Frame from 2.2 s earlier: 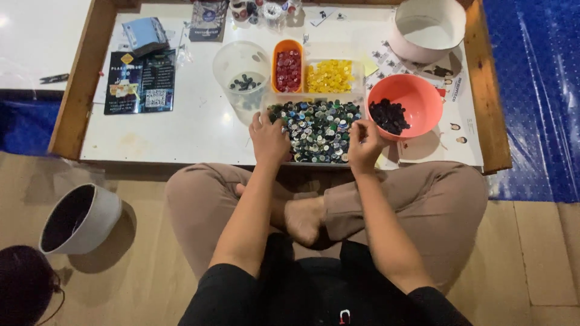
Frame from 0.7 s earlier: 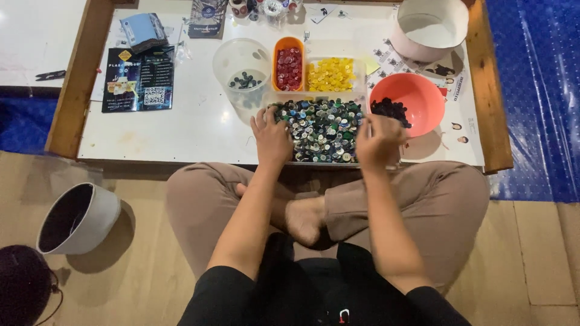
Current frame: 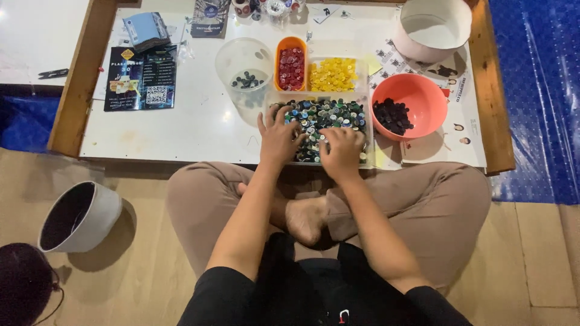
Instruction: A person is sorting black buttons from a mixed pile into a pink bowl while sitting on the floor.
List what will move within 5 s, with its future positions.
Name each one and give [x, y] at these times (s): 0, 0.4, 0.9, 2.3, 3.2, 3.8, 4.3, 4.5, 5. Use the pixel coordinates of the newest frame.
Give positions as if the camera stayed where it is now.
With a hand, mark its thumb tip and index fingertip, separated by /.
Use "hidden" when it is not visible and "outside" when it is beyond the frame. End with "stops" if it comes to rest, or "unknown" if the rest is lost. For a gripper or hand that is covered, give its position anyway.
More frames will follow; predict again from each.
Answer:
left hand: [304, 137]/[298, 134] [306, 140]/[301, 137] [308, 143]/[305, 138] [306, 144]/[307, 139] [297, 139]/[297, 132] [293, 136]/[298, 127] [301, 136]/[300, 131] [307, 137]/[306, 134] [292, 133]/[294, 129]
right hand: [322, 140]/[320, 133] [312, 145]/[309, 135] [314, 143]/[313, 139] [314, 145]/[316, 139] [335, 141]/[322, 119] [340, 140]/[329, 141] [342, 137]/[333, 136] [333, 136]/[328, 130] [332, 134]/[328, 128]

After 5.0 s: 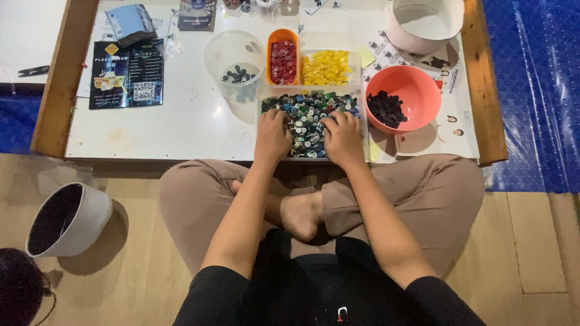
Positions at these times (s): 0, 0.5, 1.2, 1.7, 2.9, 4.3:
black button: hidden [319, 135] [369, 109] hidden hidden hidden
left hand: [286, 129]/[287, 124] [283, 129]/[286, 123] [291, 137]/[297, 134] [298, 132]/[297, 131] [298, 129]/[297, 128] [282, 124]/[291, 112]
right hand: [326, 128]/[321, 123] [319, 136]/[320, 130] [368, 114]/[371, 105] [367, 121]/[415, 109] [367, 122]/[405, 100] [331, 131]/[319, 113]

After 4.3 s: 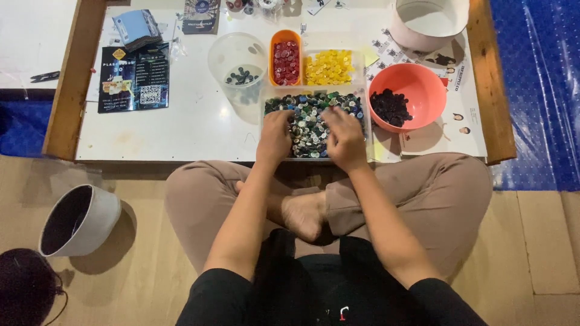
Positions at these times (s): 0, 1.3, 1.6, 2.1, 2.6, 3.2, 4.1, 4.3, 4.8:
black button: hidden hidden hidden hidden hidden hidden [300, 131] [302, 132] [314, 131]
left hand: [285, 125]/[294, 113] [287, 128]/[289, 129] [287, 127]/[289, 126] [299, 127]/[300, 123] [281, 121]/[288, 118] [297, 130]/[296, 129] [300, 135]/[300, 132] [301, 137]/[300, 131] [298, 133]/[302, 120]
right hand: [333, 130]/[321, 113] [356, 120]/[398, 94] [350, 121]/[360, 92] [320, 146]/[299, 132] [360, 121]/[383, 92] [341, 125]/[332, 113] [320, 145]/[311, 140] [318, 148]/[308, 141] [325, 139]/[312, 131]

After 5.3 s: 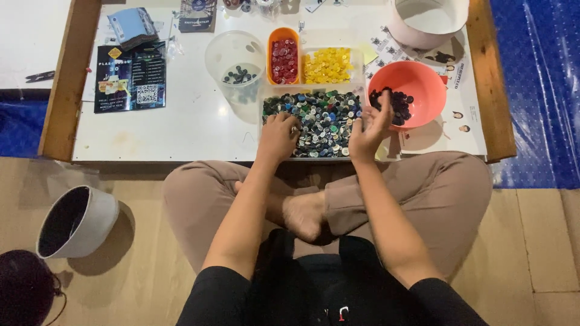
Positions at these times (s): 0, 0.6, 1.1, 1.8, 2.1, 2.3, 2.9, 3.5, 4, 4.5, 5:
left hand: [297, 132]/[297, 130] [302, 130]/[302, 128] [285, 128]/[290, 122] [298, 134]/[299, 131] [298, 130]/[301, 124] [298, 131]/[301, 120] [299, 133]/[303, 121] [299, 130]/[302, 127] [298, 129]/[300, 126] [301, 131]/[304, 126] [288, 127]/[290, 114]
right hand: [359, 120]/[386, 93] [320, 139]/[305, 132] [363, 120]/[389, 92] [351, 121]/[354, 94] [330, 130]/[317, 124] [323, 137]/[313, 132] [320, 144]/[303, 135] [360, 120]/[386, 91] [321, 140]/[308, 134] [320, 143]/[303, 136] [356, 118]/[370, 91]

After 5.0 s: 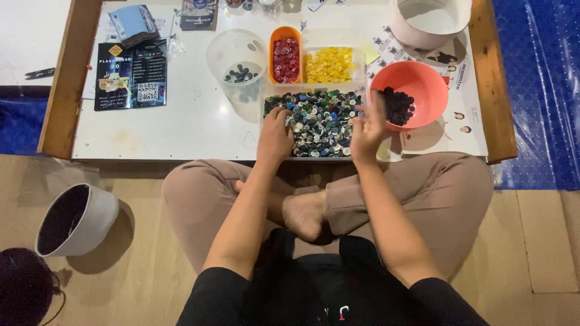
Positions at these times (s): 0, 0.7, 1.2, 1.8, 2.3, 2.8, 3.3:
handful of mixed buttons: hidden [310, 132] [326, 119] hidden hidden hidden hidden
left hand: [289, 127]/[291, 114] [326, 142]/[302, 112] [332, 128]/[323, 104] [309, 130]/[310, 125] [306, 129]/[310, 123] [313, 134]/[326, 124] [307, 127]/[312, 121]
right hand: [358, 119]/[372, 92] [354, 121]/[368, 94] [367, 122]/[366, 101] [364, 122]/[353, 116] [346, 133]/[331, 119] [351, 129]/[335, 120] [353, 129]/[337, 123]

